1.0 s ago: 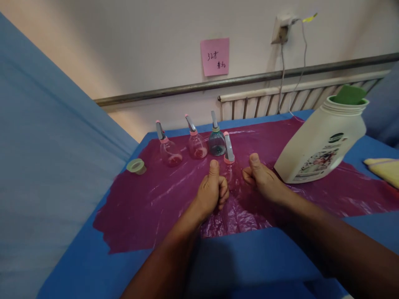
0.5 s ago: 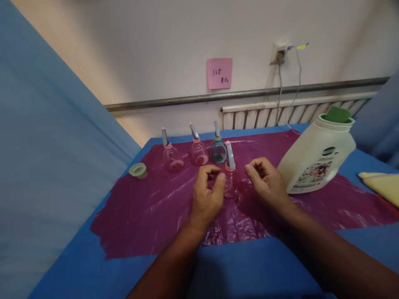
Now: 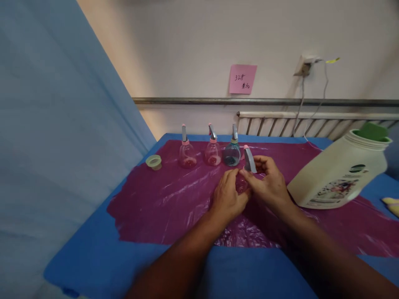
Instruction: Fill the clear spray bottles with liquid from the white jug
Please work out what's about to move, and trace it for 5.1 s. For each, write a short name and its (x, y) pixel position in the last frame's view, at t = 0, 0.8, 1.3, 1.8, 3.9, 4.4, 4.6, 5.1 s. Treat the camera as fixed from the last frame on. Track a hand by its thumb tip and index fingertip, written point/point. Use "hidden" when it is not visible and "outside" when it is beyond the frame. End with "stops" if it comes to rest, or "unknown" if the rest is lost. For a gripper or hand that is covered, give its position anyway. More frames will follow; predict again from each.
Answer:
clear pink spray bottle: (242, 182) (244, 182) (247, 182) (251, 181) (239, 177) (244, 180) stops
pink and grey spray head: (249, 160) (254, 168) (299, 151) (173, 220) (165, 205) stops
white jug with green spout: (340, 173) (340, 173) (340, 173) (340, 173) (338, 170) (342, 170) (348, 170) (363, 162)
left hand: (250, 187)/(243, 172) (250, 189)/(244, 170) (256, 190)/(244, 170) (259, 193)/(246, 172) (247, 189)/(233, 165) (250, 192)/(238, 167) stops
right hand: (242, 170)/(251, 159) (247, 174)/(258, 148) (264, 157)/(288, 133) (184, 203)/(176, 206) (339, 176)/(342, 172) (347, 178)/(345, 172) (356, 176)/(355, 171) (381, 162)/(375, 157)

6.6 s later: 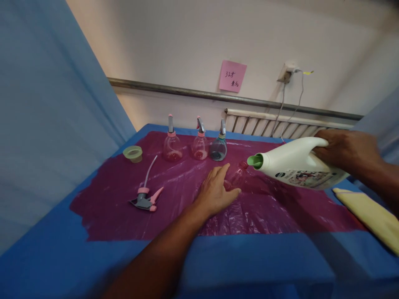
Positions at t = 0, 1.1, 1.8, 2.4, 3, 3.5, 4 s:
white jug with green spout: (298, 164) (301, 162) (304, 160) stops
right hand: (313, 147)/(316, 146) (314, 142)/(322, 143) (318, 141)/(326, 141) (320, 140)/(326, 140) stops

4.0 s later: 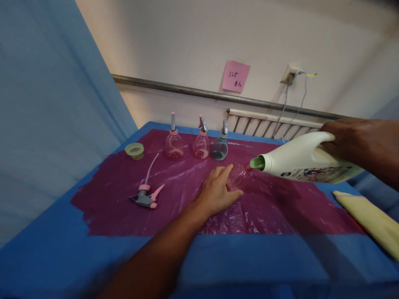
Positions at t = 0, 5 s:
white jug with green spout: (307, 159) (321, 165)

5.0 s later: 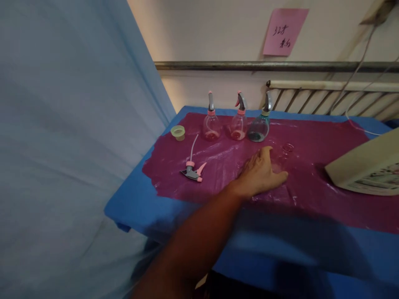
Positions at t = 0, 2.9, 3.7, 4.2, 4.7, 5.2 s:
clear pink spray bottle: (281, 160) hidden (270, 157) stops
pink and grey spray head: (192, 173) (361, 48) (304, 131) (299, 129) (298, 134) (289, 139)

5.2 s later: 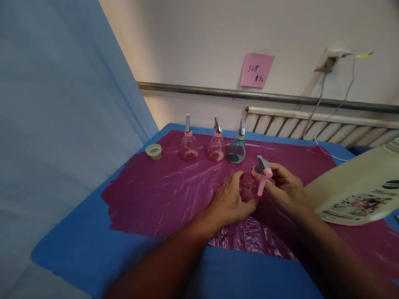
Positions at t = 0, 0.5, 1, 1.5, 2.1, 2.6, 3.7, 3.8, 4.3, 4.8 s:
left hand: (260, 198)/(249, 179) (257, 201)/(250, 165) (255, 194)/(256, 171) (255, 194)/(251, 166) (256, 192)/(256, 168) (253, 193)/(251, 168) (254, 191)/(252, 168) (254, 191)/(252, 168) (255, 190)/(256, 169) (252, 191)/(253, 168)
right hand: (256, 178)/(257, 168) (252, 177)/(262, 172) (265, 170)/(267, 154) (259, 175)/(259, 154) (248, 173)/(259, 152) (257, 174)/(261, 152) (259, 173)/(261, 149) (259, 173)/(261, 150) (250, 174)/(260, 151) (254, 175)/(261, 151)

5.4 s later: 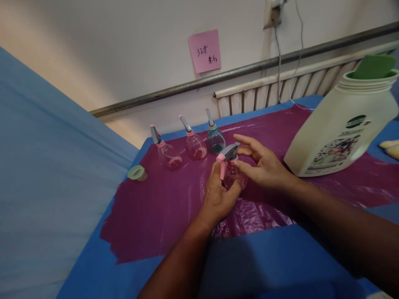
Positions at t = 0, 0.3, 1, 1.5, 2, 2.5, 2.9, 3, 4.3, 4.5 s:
clear pink spray bottle: (234, 176) (234, 176) (239, 176) (250, 130) (254, 135) stops
pink and grey spray head: (229, 153) (228, 153) (235, 150) (253, 95) (258, 106) (254, 107) stops
clear teal spray bottle: (216, 139) (216, 139) (216, 139) (216, 139) (216, 139) (216, 139) (220, 142) (222, 141) (237, 172) (238, 175)
left hand: (239, 178)/(232, 157) (240, 177)/(235, 158) (240, 182)/(230, 152) (246, 188)/(250, 179) (247, 191)/(248, 191) (252, 191)/(252, 190) (245, 183)/(245, 183) (243, 180)/(242, 176) (250, 181)/(235, 160) (249, 182)/(239, 163)
right hand: (233, 164)/(231, 137) (230, 165)/(231, 139) (236, 164)/(236, 152) (248, 110)/(256, 105) (252, 118)/(262, 113) (221, 129)/(229, 109) (214, 129)/(220, 118) (217, 130)/(223, 118) (236, 172)/(242, 138) (238, 169)/(244, 138)

